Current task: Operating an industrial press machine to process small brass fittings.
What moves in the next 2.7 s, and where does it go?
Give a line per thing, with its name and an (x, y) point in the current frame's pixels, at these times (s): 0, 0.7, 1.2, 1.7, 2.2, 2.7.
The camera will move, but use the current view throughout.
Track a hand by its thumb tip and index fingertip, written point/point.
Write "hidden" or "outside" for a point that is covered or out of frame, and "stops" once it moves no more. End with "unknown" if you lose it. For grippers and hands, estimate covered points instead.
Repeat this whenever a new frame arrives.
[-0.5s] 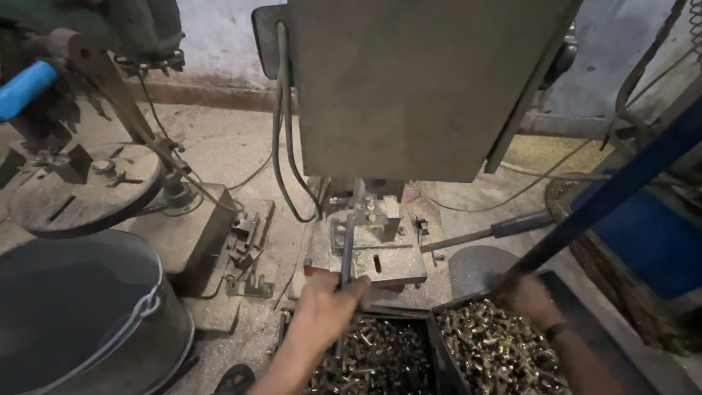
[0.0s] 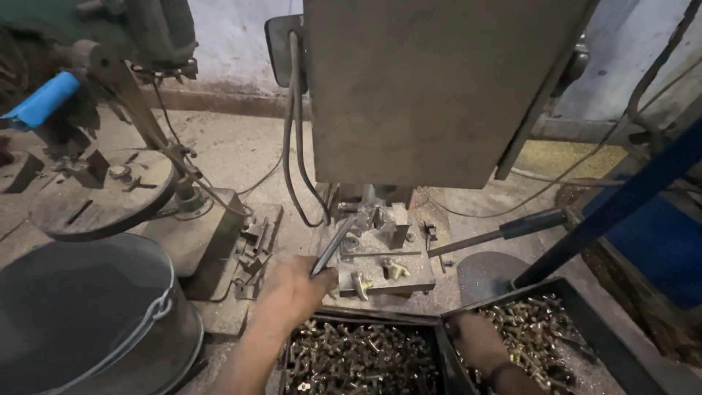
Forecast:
steel clamp lever: (331, 248) (335, 246) (354, 260) (355, 258) (357, 254) (337, 251)
press lever with dark grip: (500, 233) (500, 233) (498, 231) (497, 259) (502, 237) (502, 237)
left hand: (333, 271)/(320, 274) (335, 276)/(320, 276) (375, 282)/(376, 301) (373, 278)/(377, 291) (373, 286)/(374, 304) (341, 275)/(334, 287)
right hand: (459, 334)/(452, 321) (371, 255)/(365, 241) (508, 198)/(528, 189) (520, 246)/(527, 239) (541, 268)/(536, 272) (463, 357)/(460, 329)

